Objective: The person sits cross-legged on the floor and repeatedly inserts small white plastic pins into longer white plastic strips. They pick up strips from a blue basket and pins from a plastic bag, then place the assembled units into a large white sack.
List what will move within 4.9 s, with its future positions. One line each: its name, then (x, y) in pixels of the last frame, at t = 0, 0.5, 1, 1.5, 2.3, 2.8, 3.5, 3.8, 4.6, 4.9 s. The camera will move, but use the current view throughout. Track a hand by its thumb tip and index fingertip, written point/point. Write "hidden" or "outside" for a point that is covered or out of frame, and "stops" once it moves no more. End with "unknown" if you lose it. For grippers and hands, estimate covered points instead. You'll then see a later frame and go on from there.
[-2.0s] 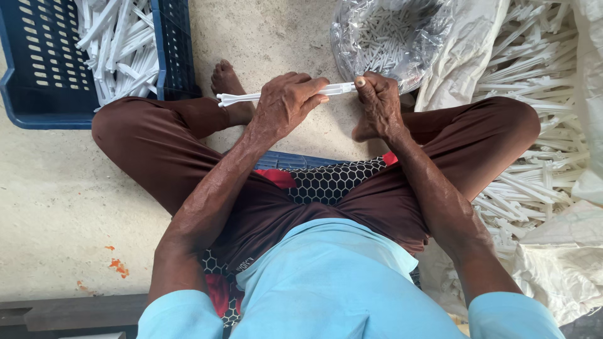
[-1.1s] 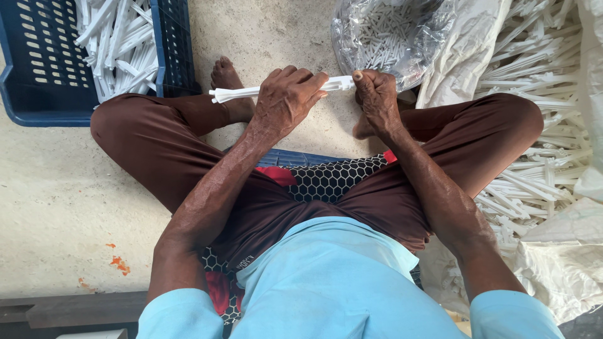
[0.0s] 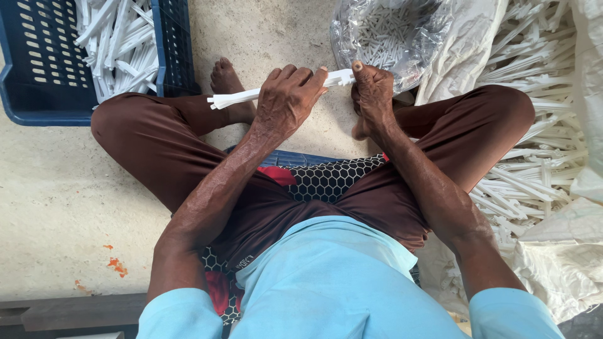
white plastic strip assembly: (283, 89) (193, 15) hidden hidden hidden hidden hidden hidden hidden hidden
bunch of white plastic strips: hidden hidden hidden hidden (460, 175) (575, 188) (305, 78) (298, 70) (295, 65) (287, 62)
small white plastic pins: hidden (378, 103) hidden hidden hidden hidden hidden (391, 78) (409, 50) (380, 57)
left hand: (323, 94)/(321, 72) (204, 17)/(203, 31) (209, 45)/(195, 15) (199, 43)/(194, 24) (262, 32)/(260, 9) (347, 80)/(336, 54) (323, 70)/(307, 53) (305, 73)/(305, 65) (307, 78)/(302, 66) (301, 73)/(298, 64)
right hand: (358, 66)/(352, 87) (374, 73)/(374, 78) (494, 68)/(475, 81) (463, 178)/(466, 166) (455, 177)/(460, 178) (595, 223)/outside (341, 147)/(336, 124) (397, 71)/(396, 58) (409, 56)/(409, 46) (386, 60)/(388, 53)

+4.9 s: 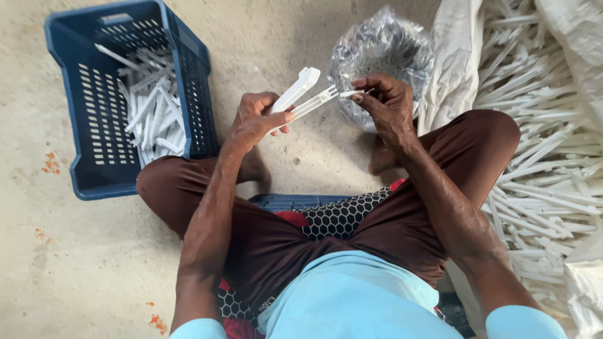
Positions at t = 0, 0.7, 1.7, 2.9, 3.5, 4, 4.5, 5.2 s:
bunch of white plastic strips: (280, 109) (291, 120) (293, 120) (294, 122) stops
small white plastic pins: (351, 93) (349, 108) (353, 105) hidden hidden hidden hidden hidden
left hand: (291, 116)/(289, 109) (301, 126)/(299, 121) (303, 127)/(299, 122) stops
right hand: (356, 95)/(356, 89) (347, 112)/(347, 104) (354, 105)/(357, 112) (358, 104)/(359, 115) (355, 105)/(360, 115) (351, 107)/(356, 118) (352, 104)/(358, 115) (348, 110)/(359, 118)

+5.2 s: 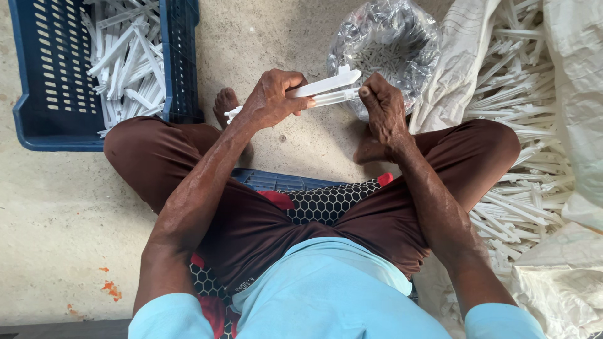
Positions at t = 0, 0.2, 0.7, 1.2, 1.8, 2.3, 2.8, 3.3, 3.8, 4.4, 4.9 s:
bunch of white plastic strips: (295, 96) (296, 95) (297, 96) (298, 95) (298, 93) (299, 94) (299, 94) (301, 93) (298, 92) (171, 5) (293, 89)
small white plastic pins: hidden hidden hidden hidden hidden hidden hidden hidden hidden (366, 87) (378, 76)
left hand: (314, 102)/(307, 96) (314, 102)/(309, 97) (314, 102)/(309, 97) (314, 103)/(309, 98) (314, 100)/(309, 95) (316, 101)/(310, 96) (316, 100)/(310, 96) (316, 97)/(309, 90) (315, 95)/(308, 87) (188, 19)/outside (307, 95)/(304, 85)
right hand: (363, 90)/(369, 101) (363, 84)/(365, 102) (361, 82)/(363, 101) (360, 80)/(362, 99) (363, 81)/(368, 96) (362, 80)/(365, 96) (361, 76)/(368, 97) (364, 74)/(364, 89) (368, 71)/(365, 94) (357, 86)/(366, 79) (379, 79)/(376, 62)

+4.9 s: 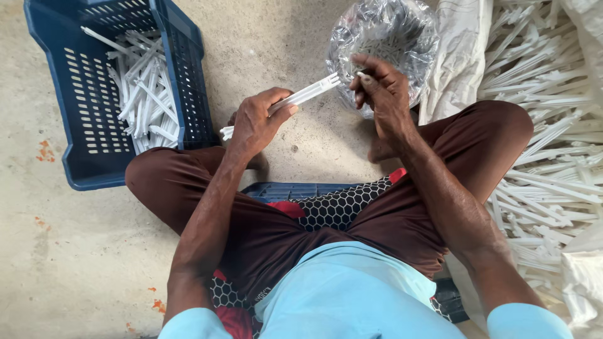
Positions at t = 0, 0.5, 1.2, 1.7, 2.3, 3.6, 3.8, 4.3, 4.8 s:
small white plastic pins: (363, 76) (347, 88) (348, 89) (369, 96) hidden hidden hidden hidden hidden
left hand: (296, 109)/(293, 100) (298, 114)/(298, 102) (301, 116)/(300, 103) (300, 114)/(301, 101) (300, 113)/(302, 97) (304, 115)/(305, 104) stops
right hand: (364, 78)/(359, 63) (345, 86)/(342, 76) (346, 89)/(347, 84) (343, 92)/(342, 88) (338, 93)/(338, 89) (345, 84)/(354, 100) (347, 85)/(352, 90) (348, 85)/(356, 95) (348, 87)/(355, 97)

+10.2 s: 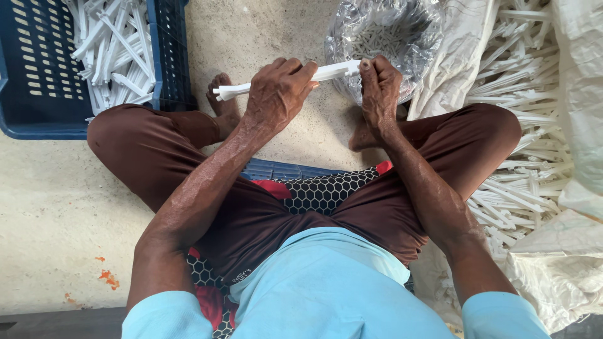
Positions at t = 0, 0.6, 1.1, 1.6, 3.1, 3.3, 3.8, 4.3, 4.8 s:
bunch of white plastic strips: (287, 80) (287, 80) (227, 39) hidden hidden hidden hidden hidden hidden
bunch of white plastic strips: hidden hidden hidden hidden (445, 175) (492, 194) outside (374, 130) (331, 92)
left hand: (317, 88)/(312, 68) (316, 87)/(311, 64) (233, 36)/(229, 34) (214, 3)/outside (255, 0)/outside (269, 7)/outside (382, 95)/(376, 88) (369, 66)/(380, 70) (344, 101)/(338, 82)
right hand: (363, 60)/(362, 78) (369, 58)/(360, 77) (364, 65)/(366, 89) (357, 58)/(346, 63) (441, 173)/(445, 170) (477, 183)/(477, 181) outside (352, 202)/(362, 172) (314, 131)/(324, 102)

